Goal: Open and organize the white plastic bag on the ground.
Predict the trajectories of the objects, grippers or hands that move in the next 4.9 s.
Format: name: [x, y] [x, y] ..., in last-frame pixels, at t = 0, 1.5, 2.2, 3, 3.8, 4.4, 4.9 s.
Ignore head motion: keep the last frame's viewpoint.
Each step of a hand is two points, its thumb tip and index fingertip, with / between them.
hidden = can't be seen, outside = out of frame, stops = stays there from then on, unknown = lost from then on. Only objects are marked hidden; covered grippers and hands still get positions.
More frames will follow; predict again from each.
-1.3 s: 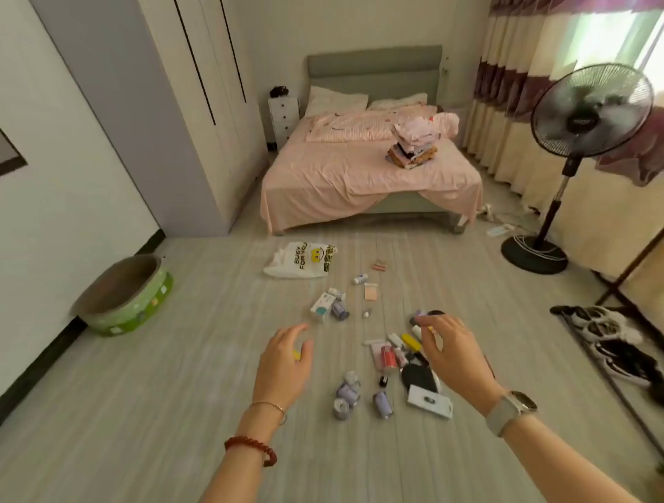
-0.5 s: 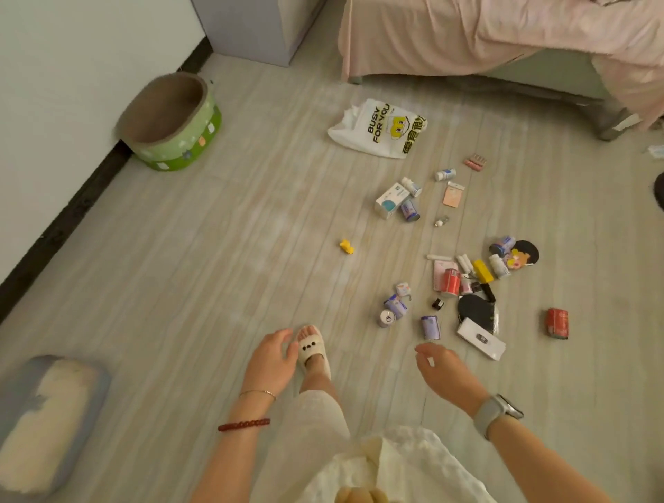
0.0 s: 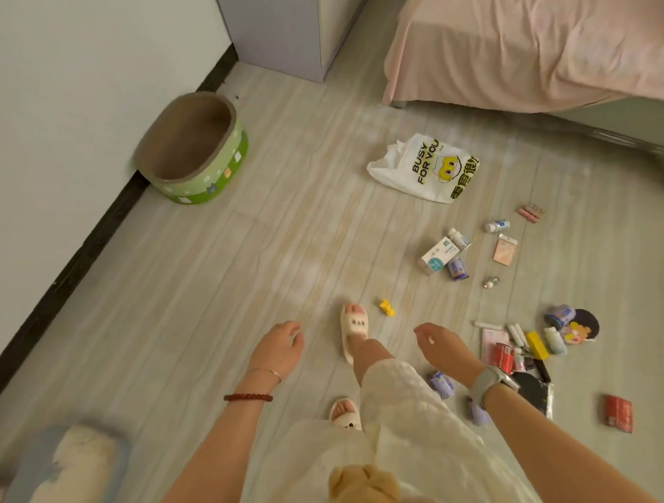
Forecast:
white printed plastic bag: [427, 168] [427, 168] [427, 168] [438, 162] [519, 105] [572, 202] [561, 226]
left hand: [299, 332]/[299, 325] outside [489, 66]/[493, 76] [440, 144]/[441, 149] [546, 92]/[544, 106] [609, 180]/[606, 184] [602, 209]/[600, 212]
right hand: [421, 333]/[413, 333] outside/[447, 9] [464, 84]/[465, 95] [422, 158]/[422, 169] [522, 130]/[513, 138] [583, 213]/[580, 215] [583, 241]/[582, 237]

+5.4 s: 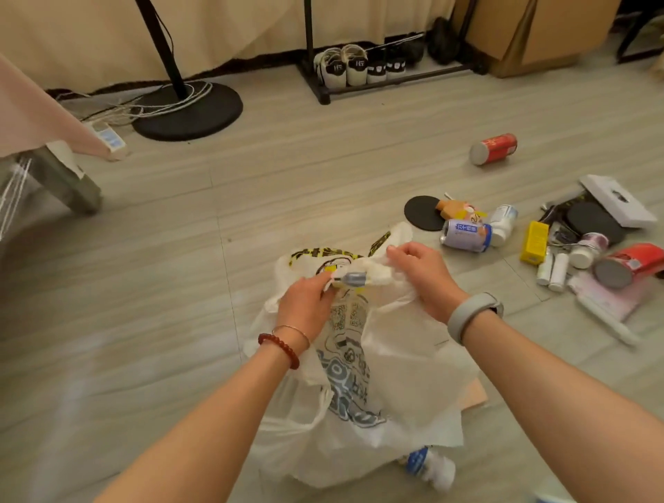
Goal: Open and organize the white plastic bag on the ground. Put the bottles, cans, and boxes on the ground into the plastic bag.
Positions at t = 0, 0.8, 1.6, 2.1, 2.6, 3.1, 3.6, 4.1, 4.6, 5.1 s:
white printed plastic bag: [358, 358] [337, 351] [325, 338] [302, 333] [308, 354] [230, 353] [174, 377] [226, 357] [248, 393] [252, 366]
stack of small brown cups: [298, 408] [298, 408] [298, 408] [298, 408] [298, 408] [298, 408] [298, 408] [298, 408] [298, 408] outside
left hand: [338, 281]/[337, 278] [260, 250]/[258, 291] [268, 224]/[268, 243] [172, 260]/[182, 267] [323, 249]/[321, 250] [165, 226]/[180, 257] [12, 345]/[21, 344] [204, 338]/[151, 299] [264, 429]/[259, 362] [258, 390]/[254, 350]
right hand: [386, 248]/[385, 258] [404, 256]/[390, 253] [354, 256]/[382, 227] [372, 263]/[370, 261] [354, 248]/[352, 237] [290, 271]/[287, 273] [266, 256]/[251, 239] [299, 378]/[310, 357] outside/[340, 501] outside

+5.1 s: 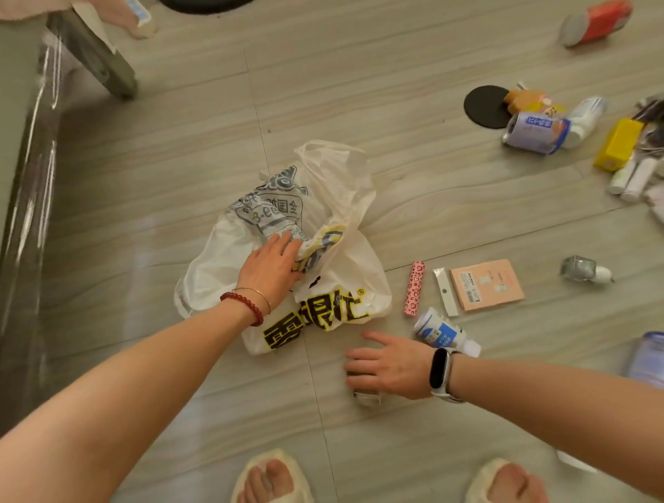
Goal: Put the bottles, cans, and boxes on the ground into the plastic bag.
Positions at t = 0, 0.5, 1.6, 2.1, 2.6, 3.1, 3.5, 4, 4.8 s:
white printed plastic bag: [296, 249] [288, 255] [307, 204] [338, 200] [347, 211] [347, 211] [347, 211] [403, 203] [428, 189]
stack of small brown cups: [366, 392] [342, 188] hidden [378, 231] stops
slim pink patterned box: [414, 288] [414, 288] [414, 288] [414, 288] [418, 284] [337, 143] [423, 222] stops
small white bottle with dark blue label: [445, 334] [445, 334] [445, 334] [445, 334] [457, 323] [420, 150] [358, 213] [403, 183] [403, 183]
flat peach packet: [483, 285] [483, 285] [483, 285] [483, 285] [483, 285] [483, 285] [483, 285] [483, 285] [502, 281]
small clear bottle with white cap: [585, 271] [585, 271] [585, 271] [585, 271] [585, 271] [585, 271] [585, 271] [585, 271] [554, 266]
left hand: [302, 268]/[298, 234] [315, 279]/[319, 265] [277, 199]/[285, 161] [395, 230]/[398, 197] [381, 307]/[394, 303] [336, 138]/[332, 147] [302, 215]/[290, 191] [382, 224]/[381, 211] [507, 296]/[511, 262]
right hand: [393, 391]/[357, 382] [327, 205]/[343, 171] [392, 131]/[384, 102] [440, 287]/[441, 267] [461, 335]/[466, 311] [411, 163]/[420, 147] [362, 208]/[374, 194] [468, 183]/[458, 166] [568, 271]/[567, 238]

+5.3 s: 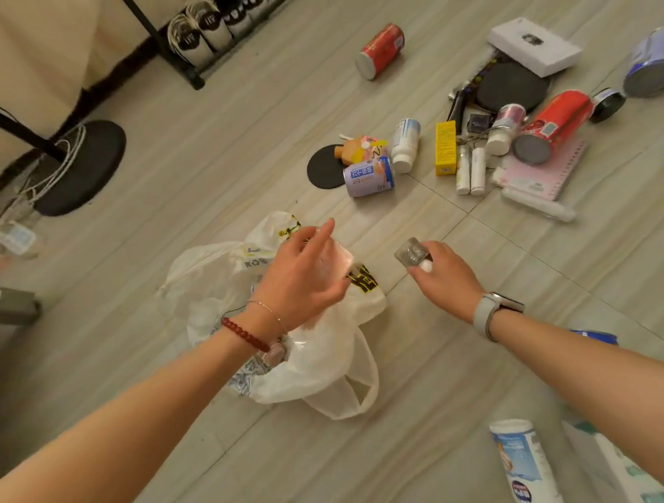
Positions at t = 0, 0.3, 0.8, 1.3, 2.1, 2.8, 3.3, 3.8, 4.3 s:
white printed plastic bag: [275, 322] [275, 322] [275, 322] [275, 322] [275, 322] [275, 322] [277, 318] [290, 285] [292, 313]
flat peach packet: [330, 264] [259, 314] [259, 304] [252, 312] stops
small clear bottle with white cap: [415, 255] [293, 287] [303, 288] [303, 288] [303, 288] hidden hidden hidden hidden
white bottle with light blue label: [524, 464] [524, 464] [524, 464] [524, 464] [415, 348] [232, 347] [218, 347] stops
purple can: [594, 338] [594, 338] [594, 338] [576, 389] [498, 323] [255, 324] [246, 310] stops
left hand: [355, 278]/[332, 217] [278, 325]/[264, 298] [262, 300]/[264, 281] [450, 401]/[473, 365] [416, 358]/[419, 301] [267, 333]/[258, 310] [274, 296]/[274, 270] [228, 236]/[229, 256] [260, 286]/[244, 265]
right hand: [409, 265]/[414, 248] [293, 295]/[294, 271] [305, 278]/[295, 270] [538, 333]/[554, 300] [476, 302]/[514, 254] [281, 302]/[307, 273] [335, 285]/[349, 292] [389, 182]/[386, 185] [344, 362]/[323, 338]

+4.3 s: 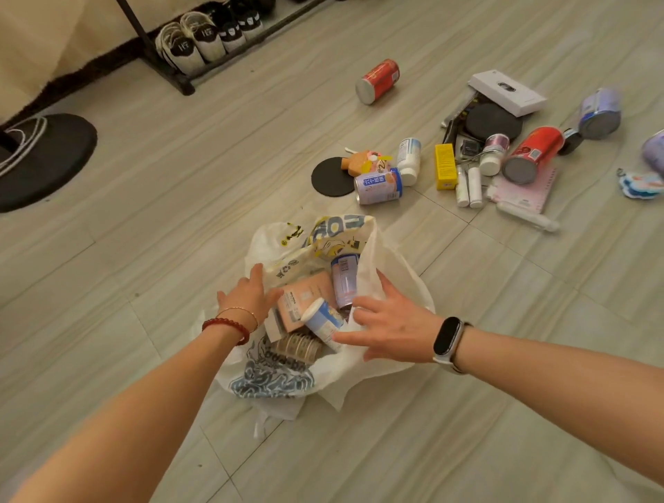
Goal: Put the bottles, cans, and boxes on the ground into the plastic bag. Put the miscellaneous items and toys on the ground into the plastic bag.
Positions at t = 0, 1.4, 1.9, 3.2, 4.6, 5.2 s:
white printed plastic bag: [316, 311] [350, 271] [350, 271] [344, 297] [336, 327] [336, 327]
white and teal box: [641, 438] [641, 438] [646, 429] [345, 273] stops
purple can: [379, 187] [379, 187] [379, 187] hidden [384, 196] [361, 145]
white bottle with pale label: [409, 161] [409, 161] [409, 161] [409, 161] [409, 157] [406, 132]
left hand: [278, 284]/[257, 265] [522, 413]/[544, 359] [495, 400]/[522, 365] [272, 217]/[274, 219] [393, 188]/[377, 163] [384, 135]/[357, 111]
right hand: [376, 359]/[353, 335] [632, 439]/[623, 360] outside/[614, 396] [376, 244]/[372, 200] [416, 176]/[394, 146] [400, 140]/[398, 124]

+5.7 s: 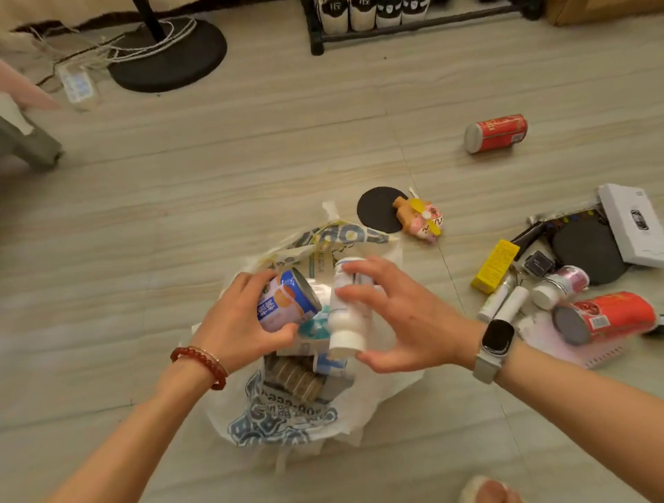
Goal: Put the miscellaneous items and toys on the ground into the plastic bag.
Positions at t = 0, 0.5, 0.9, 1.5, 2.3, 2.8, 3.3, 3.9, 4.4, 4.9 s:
white printed plastic bag: [306, 347] [313, 338] [320, 323] [310, 340] [301, 296] [296, 288] stops
purple can: [287, 301] [307, 308] [378, 322] [344, 293] stops
white bottle with pale label: [351, 307] [331, 226] stops
slim white tube bottle: [496, 299] [496, 299] [496, 299] [496, 299] [496, 299] [496, 299] [497, 295] [406, 267] [326, 284] [339, 283]
slim white tube: [511, 305] [511, 305] [511, 305] [511, 305] [511, 305] [511, 305] [513, 303] [476, 273] [347, 298] hidden
left hand: [299, 328]/[285, 268] [312, 336]/[300, 278] [371, 365]/[362, 317] [341, 344]/[331, 288] [291, 267]/[292, 237] [450, 294]/[450, 277] [491, 303]/[484, 306] [404, 254]/[404, 261] [322, 273]/[319, 257] [444, 308]/[448, 298]
right hand: [352, 346]/[339, 285] [374, 283]/[398, 237] [437, 257]/[431, 250] [376, 305]/[385, 267] [341, 280]/[342, 245] [541, 288]/[533, 282] [510, 305]/[510, 323] [472, 275]/[473, 273] [364, 289]/[355, 269] [560, 329]/[586, 317]

